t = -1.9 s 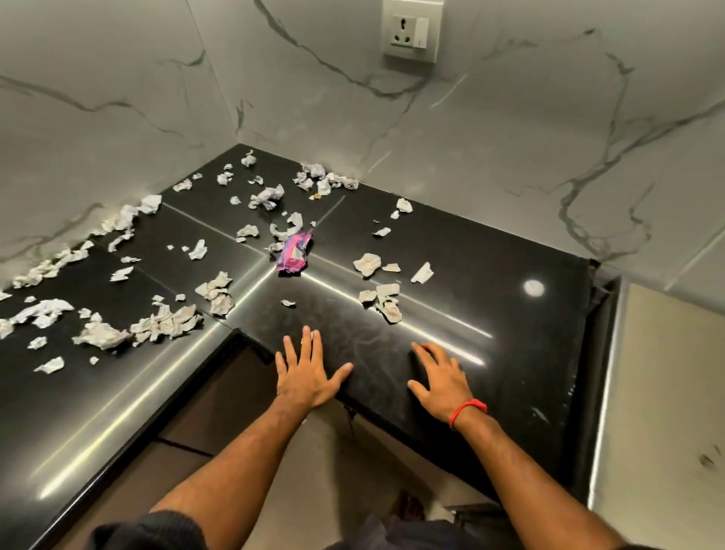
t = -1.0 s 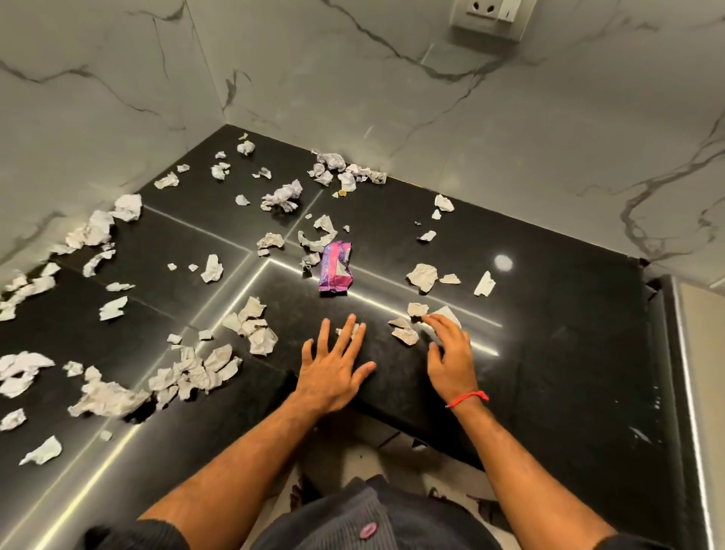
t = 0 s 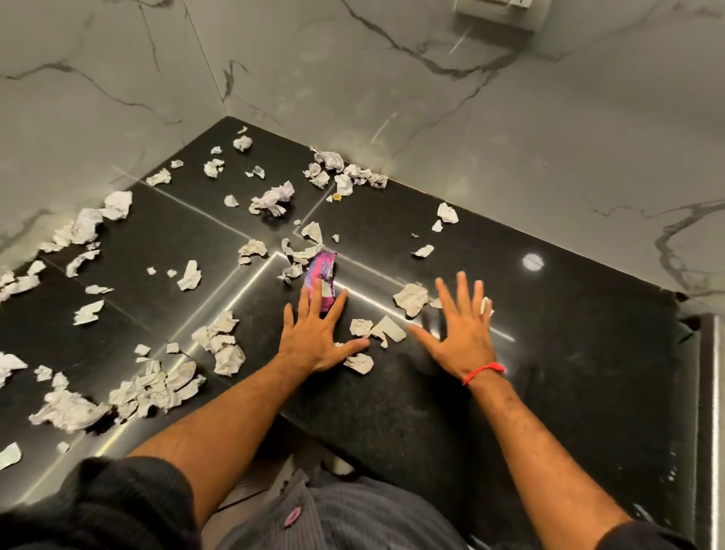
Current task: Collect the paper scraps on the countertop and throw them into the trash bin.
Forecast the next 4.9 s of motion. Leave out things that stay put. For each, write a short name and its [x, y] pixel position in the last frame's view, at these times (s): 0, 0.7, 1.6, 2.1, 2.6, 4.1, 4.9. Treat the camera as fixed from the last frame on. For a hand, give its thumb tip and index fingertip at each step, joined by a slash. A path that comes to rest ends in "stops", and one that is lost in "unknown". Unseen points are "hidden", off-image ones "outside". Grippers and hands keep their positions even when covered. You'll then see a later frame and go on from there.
pink and purple wrapper: [322, 278] [286, 276] [286, 276] [251, 270] stops
bunch of white paper scraps: [376, 333] [365, 312] [295, 308] [239, 317] [227, 339] [211, 327] [233, 315]
left hand: [366, 336]/[343, 288] [383, 363]/[378, 317] [390, 327]/[386, 292] [290, 325]/[279, 300] [155, 423]/[104, 412] outside outside
right hand: [414, 325]/[441, 280] [395, 288]/[393, 264] [415, 235]/[421, 214] [337, 265]/[347, 242] [272, 357]/[273, 308] [110, 426]/[94, 381] [95, 419]/[93, 380]

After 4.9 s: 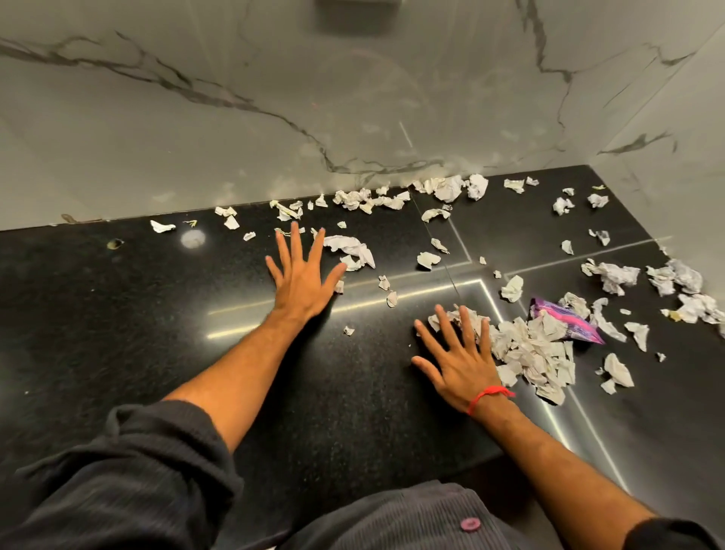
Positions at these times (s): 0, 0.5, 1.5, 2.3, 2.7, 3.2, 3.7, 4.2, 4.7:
left hand: [345, 264]/[324, 232] [329, 262]/[326, 240] [341, 244]/[330, 220] [377, 271]/[382, 250] [289, 233]/[255, 216] [318, 233]/[287, 216] [327, 224]/[300, 203] [325, 225]/[302, 207] [337, 223]/[316, 205]
right hand: [419, 356]/[423, 322] [340, 335]/[352, 280] [364, 286]/[380, 249] [394, 317]/[406, 277] stops

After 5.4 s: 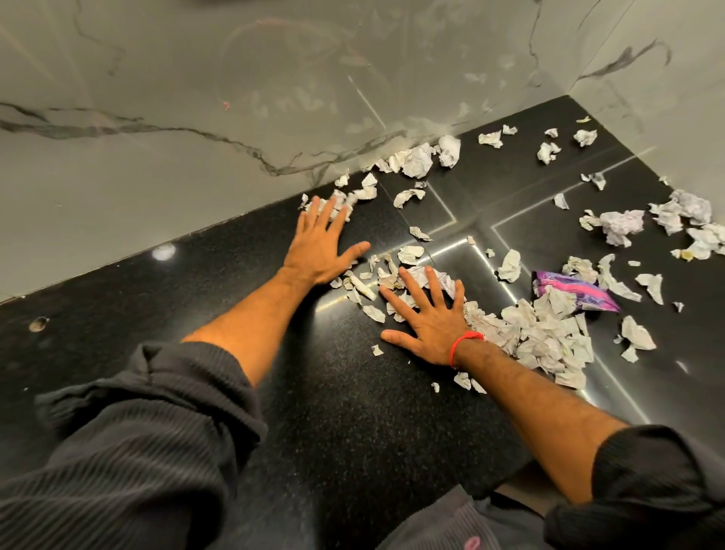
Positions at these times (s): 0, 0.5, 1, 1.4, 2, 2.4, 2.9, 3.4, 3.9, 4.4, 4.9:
pink and purple wrapper: [578, 291] [578, 291] [578, 291] [578, 291] [578, 291] [578, 291] [578, 291] [578, 291] [578, 291] [571, 291] [524, 268]
bunch of white paper scraps: [542, 337] [542, 337] [542, 337] [542, 337] [485, 303] [477, 285] [460, 293] [467, 333] [460, 331] [490, 346] [483, 353]
left hand: [370, 248]/[351, 209] [389, 283]/[390, 258] [374, 228]/[345, 202] [426, 248]/[405, 226] [382, 199]/[355, 180] [418, 236]/[403, 221] [421, 242]/[403, 230] [415, 279]/[413, 272] [393, 258]/[375, 239] [409, 323]/[384, 294] [422, 356]/[377, 308]
right hand: [385, 331]/[386, 286] [385, 336]/[398, 286] [427, 250]/[424, 239] [421, 190]/[420, 164] [418, 265]/[408, 249] [450, 217]/[441, 208] [416, 198]/[410, 185] [436, 282]/[420, 266] [441, 265]/[429, 251] [571, 327]/[589, 297] [558, 359]/[589, 323]

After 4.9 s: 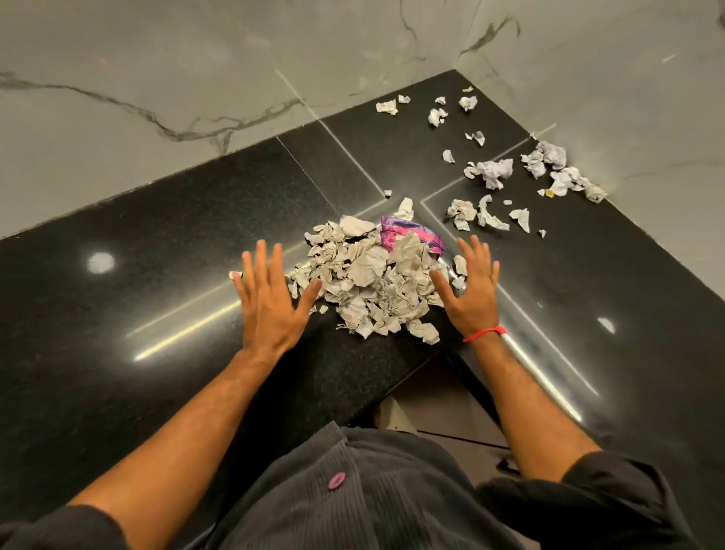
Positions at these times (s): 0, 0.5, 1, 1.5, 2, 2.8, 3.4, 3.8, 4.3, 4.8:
bunch of white paper scraps: [372, 276] [373, 271] [372, 246] [379, 236] [389, 238] [376, 234] [369, 228] [369, 228] [369, 228] [393, 241]
left hand: [316, 281]/[277, 247] [376, 343]/[375, 315] [282, 280]/[245, 258] [396, 265]/[340, 239] [405, 283]/[368, 236] [435, 256]/[439, 219] [484, 219]/[475, 194] [480, 212]/[467, 191] [473, 225]/[460, 198] [448, 211]/[440, 206]
right hand: [432, 273]/[457, 243] [403, 340]/[406, 322] [419, 297]/[444, 252] [392, 297]/[409, 236] [490, 219]/[507, 191] [495, 177]/[503, 158] [553, 185]/[554, 173] [492, 204]/[490, 190] [518, 164]/[515, 153] [451, 196]/[437, 190]

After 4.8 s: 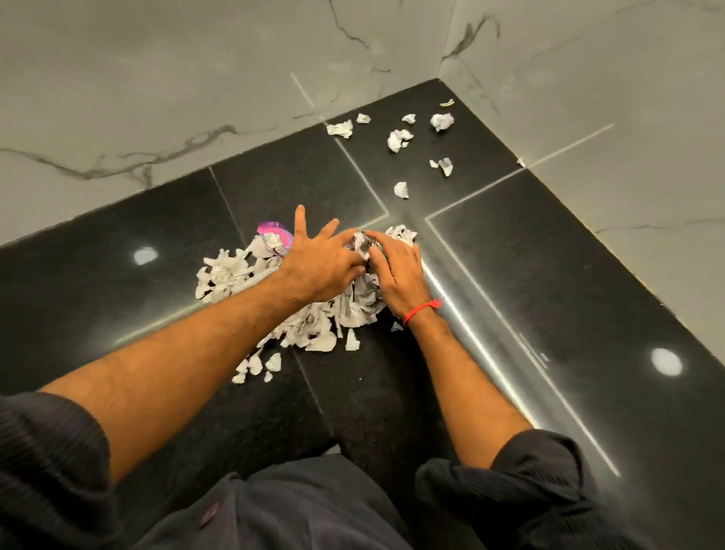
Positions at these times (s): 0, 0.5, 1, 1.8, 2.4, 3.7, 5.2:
pink and purple wrapper: [274, 236] [274, 236] [262, 249] [240, 231] [134, 260] outside hidden
bunch of white paper scraps: [312, 295] [299, 298] [287, 296] [266, 261] [189, 278] outside outside
left hand: [365, 269]/[367, 258] [248, 300]/[238, 286] [302, 354]/[265, 267] [274, 292]/[251, 239] [198, 313]/[157, 265] outside outside
right hand: [374, 250]/[365, 238] [352, 289]/[377, 240] [283, 339]/[279, 267] [256, 284]/[252, 244] [161, 301]/[160, 267] outside outside

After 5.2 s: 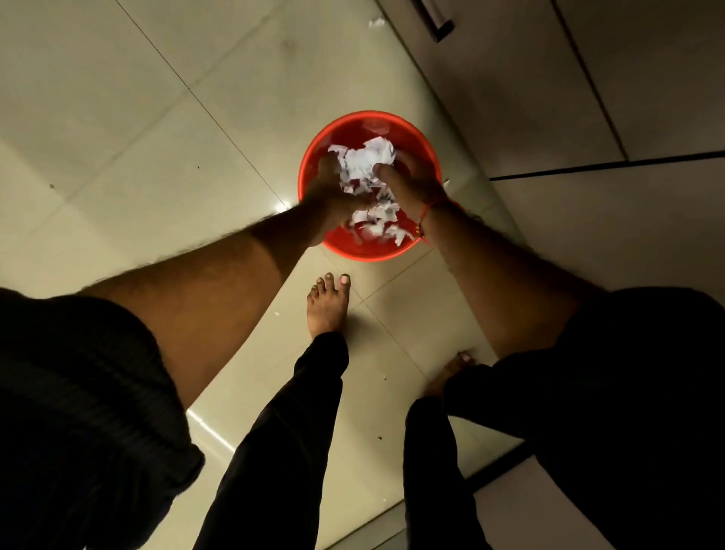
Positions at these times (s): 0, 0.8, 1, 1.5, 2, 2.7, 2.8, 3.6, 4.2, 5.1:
bunch of white paper scraps: [366, 176] [386, 210] [386, 210] [386, 210] hidden hidden hidden hidden hidden hidden
left hand: [308, 268]/[307, 256] [389, 260]/[360, 209] [501, 385]/[470, 291] unknown
right hand: [372, 168]/[382, 154] [441, 257]/[441, 230] [593, 401]/[584, 356] unknown

